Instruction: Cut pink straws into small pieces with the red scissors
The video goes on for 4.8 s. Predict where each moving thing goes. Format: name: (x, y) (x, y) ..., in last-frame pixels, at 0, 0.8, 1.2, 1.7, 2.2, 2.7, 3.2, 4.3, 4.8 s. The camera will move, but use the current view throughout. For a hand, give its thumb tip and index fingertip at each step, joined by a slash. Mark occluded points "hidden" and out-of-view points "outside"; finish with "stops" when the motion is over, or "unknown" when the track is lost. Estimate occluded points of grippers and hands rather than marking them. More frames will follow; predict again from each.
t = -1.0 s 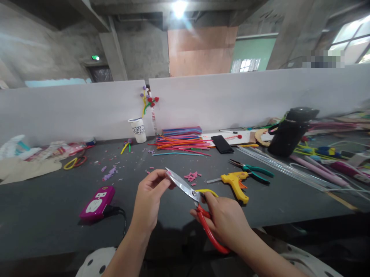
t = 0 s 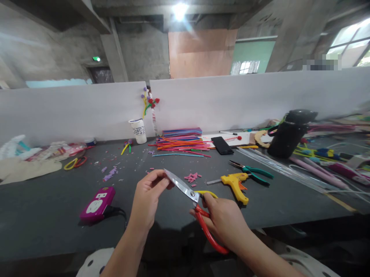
red-handled scissors: (195, 199) (205, 181) (203, 181) (197, 197) (196, 199) (196, 200) (199, 196) (201, 186) (196, 198)
short pink straw piece: (168, 175) (199, 203) (199, 200) (172, 176) (170, 177) (170, 177) (173, 178) (183, 184) (169, 176)
left hand: (169, 179)/(172, 177) (202, 203)/(204, 207) (198, 200)/(200, 202) (172, 181)/(173, 179) (172, 181)/(173, 179) (171, 179)/(173, 178) (172, 179)/(172, 178) (185, 187)/(185, 187) (171, 180)/(172, 179)
right hand: (193, 210)/(204, 207) (198, 194)/(201, 198) (197, 192)/(200, 193) (197, 209)/(202, 203) (195, 210)/(202, 204) (194, 208)/(203, 206) (195, 207)/(204, 209) (195, 203)/(200, 195) (196, 209)/(202, 205)

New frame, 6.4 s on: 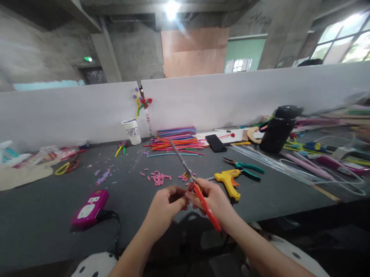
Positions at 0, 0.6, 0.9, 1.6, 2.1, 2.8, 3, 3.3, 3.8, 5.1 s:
red-handled scissors: (193, 179) (198, 183) (195, 183) (189, 197) (189, 197) (189, 198) (189, 198) (187, 198) (199, 180) (189, 198)
short pink straw piece: (187, 196) (190, 200) (190, 197) (164, 175) (160, 175) (160, 175) (160, 175) (159, 175) (182, 189) (161, 175)
left hand: (188, 199)/(190, 199) (191, 198)/(192, 202) (190, 200)/(190, 199) (165, 180)/(165, 178) (162, 180)/(163, 178) (161, 179)/(163, 177) (160, 179)/(163, 177) (160, 178)/(162, 176) (181, 190)/(184, 193) (161, 179)/(163, 179)
right hand: (188, 196)/(191, 195) (190, 197)/(192, 196) (193, 198)/(194, 197) (188, 209)/(194, 204) (188, 209)/(194, 201) (187, 207)/(194, 205) (186, 208)/(194, 205) (184, 208)/(194, 207) (190, 189)/(193, 195) (189, 209)/(196, 203)

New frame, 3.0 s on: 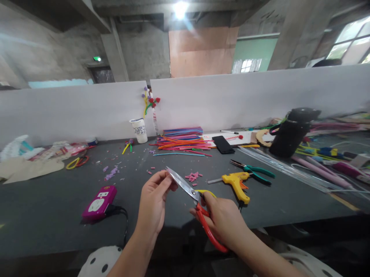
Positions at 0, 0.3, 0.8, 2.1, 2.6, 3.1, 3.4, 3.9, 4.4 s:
red-handled scissors: (197, 199) (196, 198) (209, 181) (198, 198) (196, 198) (203, 193) (208, 173) (207, 169) (204, 170)
short pink straw piece: (171, 174) (170, 173) (192, 188) (172, 174) (170, 174) (173, 175) hidden hidden hidden
left hand: (171, 177)/(173, 175) (171, 176)/(172, 175) (192, 190)/(194, 193) (172, 177)/(173, 178) (171, 177)/(172, 176) (173, 177)/(172, 176) (186, 185)/(187, 188) (171, 173)/(174, 177) (178, 177)/(178, 181)
right hand: (195, 208)/(202, 206) (193, 208)/(202, 207) (200, 189)/(202, 195) (197, 209)/(204, 204) (194, 209)/(203, 205) (197, 201)/(206, 206) (201, 179)/(207, 186) (202, 174)/(204, 180) (199, 177)/(201, 181)

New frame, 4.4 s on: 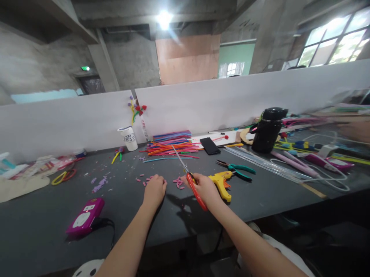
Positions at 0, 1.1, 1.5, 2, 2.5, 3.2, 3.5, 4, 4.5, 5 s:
red-handled scissors: (188, 173) (190, 173) (182, 181) (182, 193) (178, 198) (178, 197) (178, 197) (177, 196) (187, 176) (183, 180)
short pink straw piece: hidden hidden (180, 196) (158, 179) (151, 176) (150, 176) (149, 176) (148, 176) (178, 193) (178, 194)
left hand: (166, 183)/(166, 186) (180, 199)/(179, 206) (180, 200)/(181, 199) (158, 181)/(158, 180) (151, 180)/(153, 177) (151, 180)/(153, 177) (150, 179)/(152, 176) (149, 179)/(151, 175) (178, 195)/(180, 200) (178, 196)/(179, 196)
right hand: (184, 181)/(186, 184) (183, 185)/(184, 187) (182, 196)/(183, 196) (178, 205)/(184, 200) (176, 207)/(185, 202) (177, 206)/(185, 203) (176, 207)/(185, 203) (176, 207)/(186, 203) (179, 187)/(182, 191) (179, 191)/(182, 195)

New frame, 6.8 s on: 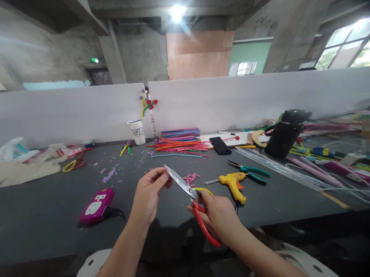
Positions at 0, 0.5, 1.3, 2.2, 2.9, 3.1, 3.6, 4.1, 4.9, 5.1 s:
red-handled scissors: (193, 195) (201, 186) (199, 178) (194, 195) (194, 195) (194, 195) (198, 192) (203, 180) (196, 192) (196, 196)
short pink straw piece: (166, 170) (178, 179) (195, 196) (169, 172) (168, 173) (167, 173) (172, 177) (197, 200) (171, 176) (167, 173)
left hand: (168, 174)/(170, 173) (181, 180)/(182, 185) (197, 199)/(197, 198) (171, 176)/(173, 176) (170, 177)/(172, 175) (169, 177)/(171, 175) (172, 178)/(174, 178) (200, 200)/(201, 202) (173, 178)/(172, 177) (169, 177)/(170, 174)
right hand: (189, 206)/(200, 203) (195, 196)/(201, 200) (198, 195)/(200, 195) (194, 206)/(200, 199) (191, 206)/(201, 198) (191, 206)/(201, 199) (193, 201)/(202, 204) (198, 193)/(199, 196) (192, 206)/(199, 200) (195, 208)/(200, 199)

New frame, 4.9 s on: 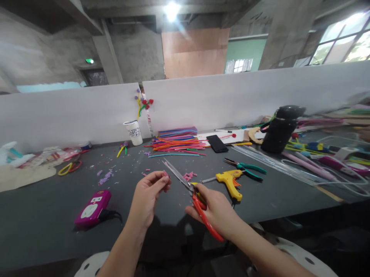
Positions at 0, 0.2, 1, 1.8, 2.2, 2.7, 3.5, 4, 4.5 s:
red-handled scissors: (192, 191) (193, 195) (191, 196) (196, 189) (198, 178) (196, 179) (188, 196) (188, 196) (196, 189)
short pink straw piece: (166, 176) (162, 173) (163, 172) (171, 178) (193, 198) (177, 183) (160, 173) (160, 173) (163, 174)
left hand: (168, 178)/(168, 177) (164, 177)/(165, 174) (164, 179)/(166, 176) (172, 181)/(173, 182) (194, 198)/(196, 200) (180, 185)/(180, 186) (162, 177)/(163, 176) stops
right hand: (188, 206)/(195, 199) (191, 207)/(196, 198) (188, 206)/(198, 200) (190, 199)/(199, 203) (192, 190)/(193, 193) (190, 195)/(194, 192) (186, 207)/(194, 199) (184, 207)/(194, 202) (188, 199)/(198, 203)

